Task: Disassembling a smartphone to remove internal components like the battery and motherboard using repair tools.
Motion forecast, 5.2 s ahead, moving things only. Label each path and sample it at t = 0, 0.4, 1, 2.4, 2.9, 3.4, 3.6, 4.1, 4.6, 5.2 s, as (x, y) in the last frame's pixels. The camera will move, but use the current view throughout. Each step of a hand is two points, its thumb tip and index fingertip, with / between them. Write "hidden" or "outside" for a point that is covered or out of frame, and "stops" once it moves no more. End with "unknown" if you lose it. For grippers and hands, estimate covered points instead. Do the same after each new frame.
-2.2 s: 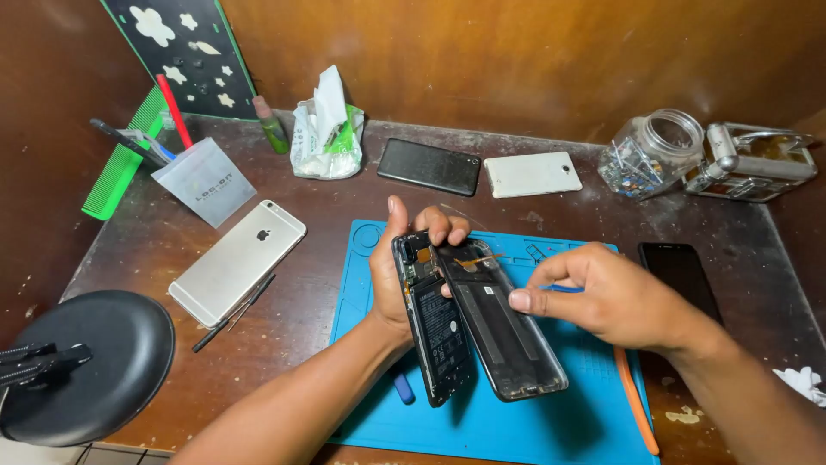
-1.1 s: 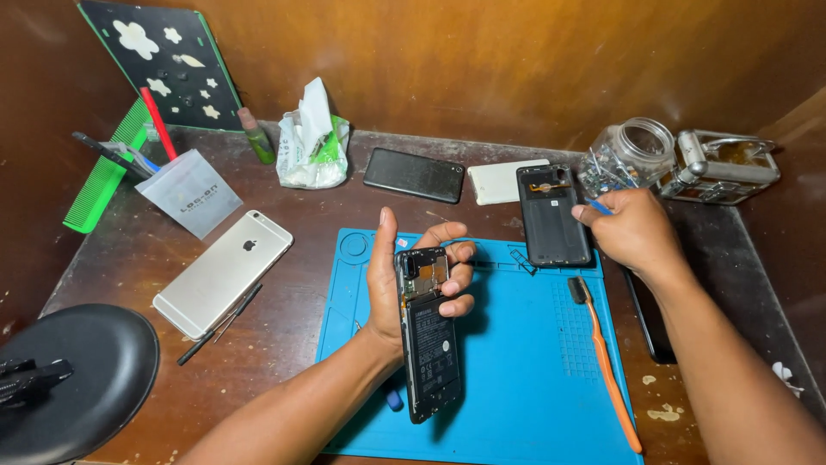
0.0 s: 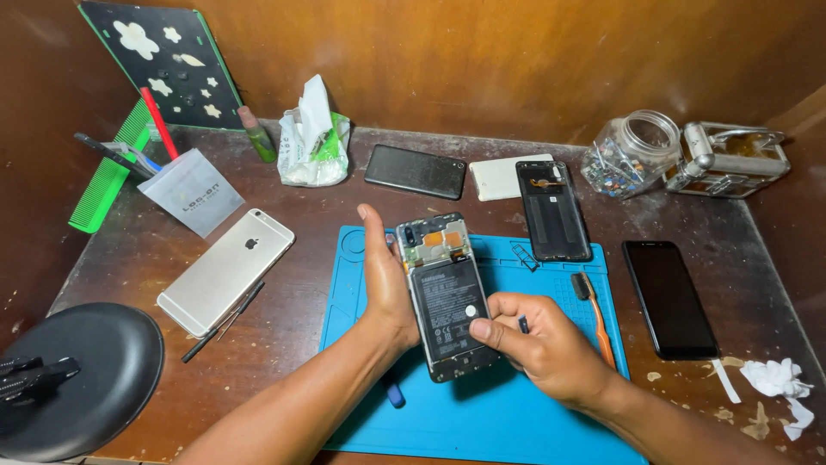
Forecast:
opened smartphone with exposed battery: (447, 296) (459, 285) (473, 307) (479, 312) (484, 307) (483, 306) (479, 304) (476, 300) (477, 304) (472, 277)
blue plastic pry tool: (524, 324) (523, 327) (564, 285) (537, 289) (517, 294) (562, 292) (557, 294) (547, 293) (536, 316) (528, 299)
left hand: (362, 207)/(454, 235) (474, 247)/(481, 243) (490, 276)/(491, 259) (500, 308)/(504, 266) (492, 305)/(499, 263) (480, 269)/(500, 267) (477, 266)/(498, 263) (475, 266)/(496, 255) (484, 288)/(494, 265) (460, 268)/(450, 253)
right hand: (473, 324)/(472, 339) (477, 317)/(495, 338) (552, 279)/(547, 272) (528, 284)/(515, 287) (519, 301)/(521, 297) (541, 291)/(539, 282) (536, 294)/(538, 277) (529, 291)/(525, 281) (515, 304)/(516, 305) (513, 301)/(513, 297)

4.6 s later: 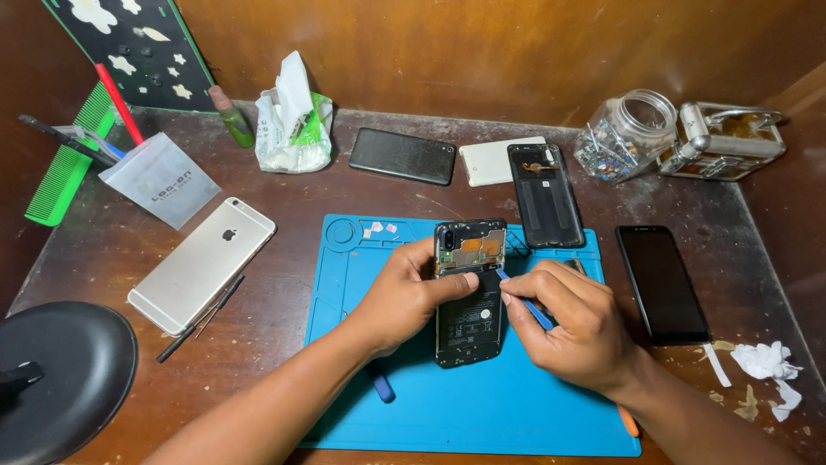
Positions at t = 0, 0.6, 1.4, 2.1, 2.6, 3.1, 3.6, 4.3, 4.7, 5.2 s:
opened smartphone with exposed battery: (469, 293) (463, 265) (472, 263) (474, 264) (472, 266) (471, 266) (469, 245) (480, 258) (478, 316) (470, 307)
blue plastic pry tool: (530, 306) (522, 288) (465, 291) (471, 305) (485, 309) (502, 317) (543, 291) (571, 260) (560, 298) (537, 289)
left hand: (476, 277)/(486, 253) (451, 256)/(440, 240) (467, 264)/(456, 262) (465, 262)/(455, 266) (461, 262)/(456, 264) (467, 266)/(466, 255) (462, 253)/(434, 216) (457, 258)/(437, 240) (496, 329)/(497, 301) (500, 292)/(489, 275)
right hand: (508, 293)/(510, 294) (506, 291)/(506, 287) (474, 302)/(474, 297) (489, 320)/(475, 317) (510, 324)/(490, 322) (531, 334)/(521, 345) (514, 289)/(510, 283) (537, 265)/(538, 264) (529, 299)/(526, 307) (512, 289)/(503, 277)

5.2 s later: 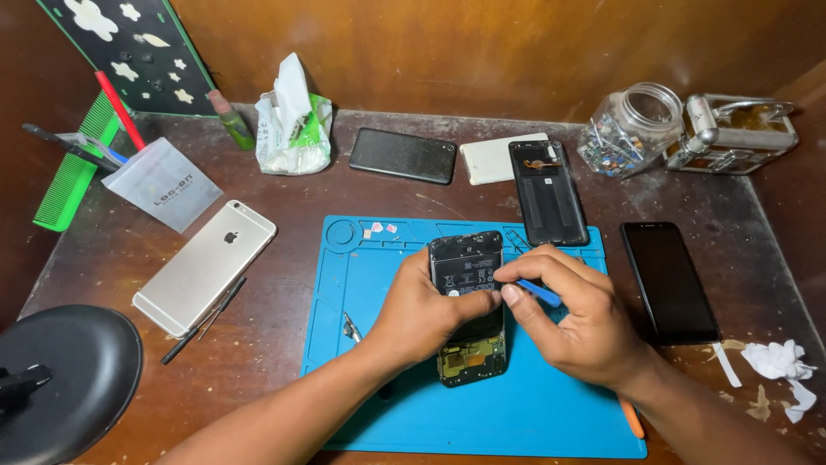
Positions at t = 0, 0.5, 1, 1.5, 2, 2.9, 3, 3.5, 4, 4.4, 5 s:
opened smartphone with exposed battery: (469, 309) (471, 309) (472, 318) (470, 321) (466, 320) (470, 326) stops
blue plastic pry tool: (536, 291) (534, 275) (539, 274) (537, 277) (538, 273) (544, 277) stops
left hand: (499, 294)/(488, 276) (500, 285)/(486, 270) (507, 300)/(488, 280) (497, 278)/(487, 281) (493, 278)/(484, 280) (501, 287)/(493, 285) (499, 287)/(494, 284) (501, 290)/(491, 293) (497, 287)/(489, 285) (501, 291)/(491, 292) (496, 295)/(495, 282)
right hand: (510, 290)/(501, 278) (518, 278)/(515, 275) (519, 274)/(515, 268) (520, 277)/(514, 273) (517, 270)/(511, 285) (522, 270)/(523, 290) (519, 277)/(523, 292) (522, 275)/(524, 295) (517, 272)/(518, 290) stops

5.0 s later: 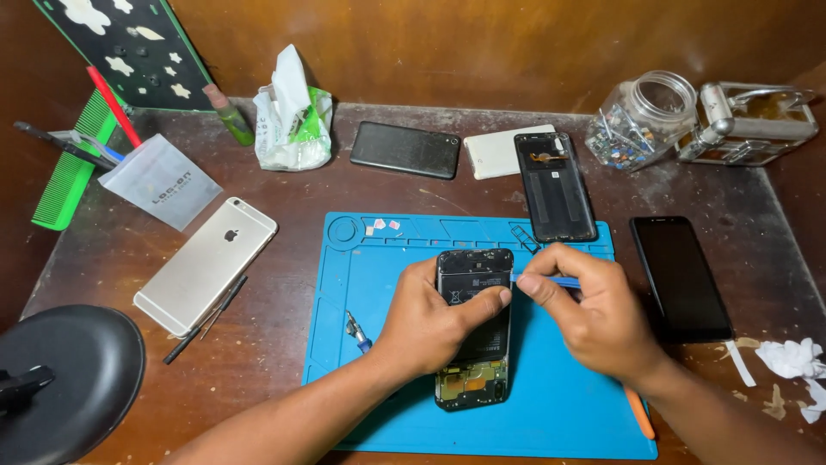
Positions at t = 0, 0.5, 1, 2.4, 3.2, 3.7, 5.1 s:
left hand: (503, 294)/(501, 280) (503, 289)/(496, 287) (499, 295)/(496, 283) (507, 292)/(495, 289) (504, 289)/(495, 284) (505, 310)/(488, 285) (503, 310)/(489, 294)
right hand: (522, 268)/(520, 290) (519, 277)/(522, 289) (515, 281)/(515, 296) (522, 279)/(528, 299) (524, 274)/(526, 293) (523, 282)/(526, 283) (521, 285)/(531, 305)

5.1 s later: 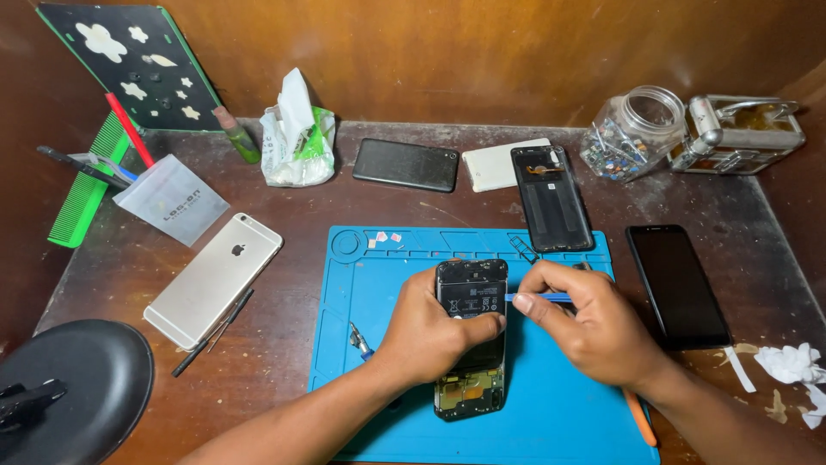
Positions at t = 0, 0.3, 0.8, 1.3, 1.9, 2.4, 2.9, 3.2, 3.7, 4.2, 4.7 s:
opened smartphone with exposed battery: (470, 338) (469, 337) (467, 334) (465, 332) (466, 332) (463, 325) (465, 313) stops
blue plastic pry tool: (543, 297) (537, 307) (532, 315) (530, 320) (531, 321) (531, 318) (533, 309) (529, 307) (535, 306) (534, 309) (536, 312)
left hand: (503, 318)/(488, 302) (502, 314)/(489, 297) (499, 311)/(487, 296) (496, 310)/(480, 297) (496, 307)/(485, 291) (492, 299)/(481, 283) (493, 292)/(481, 277) stops
right hand: (519, 293)/(529, 313) (514, 306)/(528, 320) (513, 316)/(523, 328) (511, 322)/(525, 331) (512, 322)/(528, 336) (508, 316)/(522, 332) (512, 309)/(523, 324) (512, 310)/(522, 318) (510, 306)/(520, 324) (510, 312)/(522, 328) (508, 311)/(518, 331)

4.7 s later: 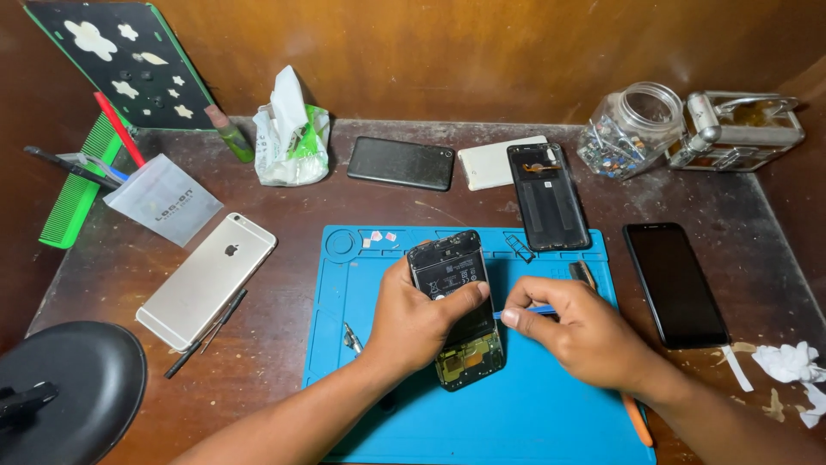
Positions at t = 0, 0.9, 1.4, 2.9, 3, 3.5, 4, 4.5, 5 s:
blue plastic pry tool: (530, 311) (518, 314) (526, 310) (524, 306) (536, 299) (535, 298) (540, 295) (538, 294) (533, 293)
left hand: (486, 285)/(471, 272) (485, 283)/(470, 273) (486, 283)/(473, 270) (490, 282)/(475, 271) (490, 281)/(475, 271) (493, 286)/(476, 274) (492, 288)/(477, 278) (491, 290)/(478, 274) (498, 297)/(488, 281)
right hand: (503, 311)/(513, 330) (508, 317)/(521, 326) (508, 309)/(517, 324) (508, 306)/(516, 314) (508, 295)/(512, 315) (510, 296)/(513, 309) stops

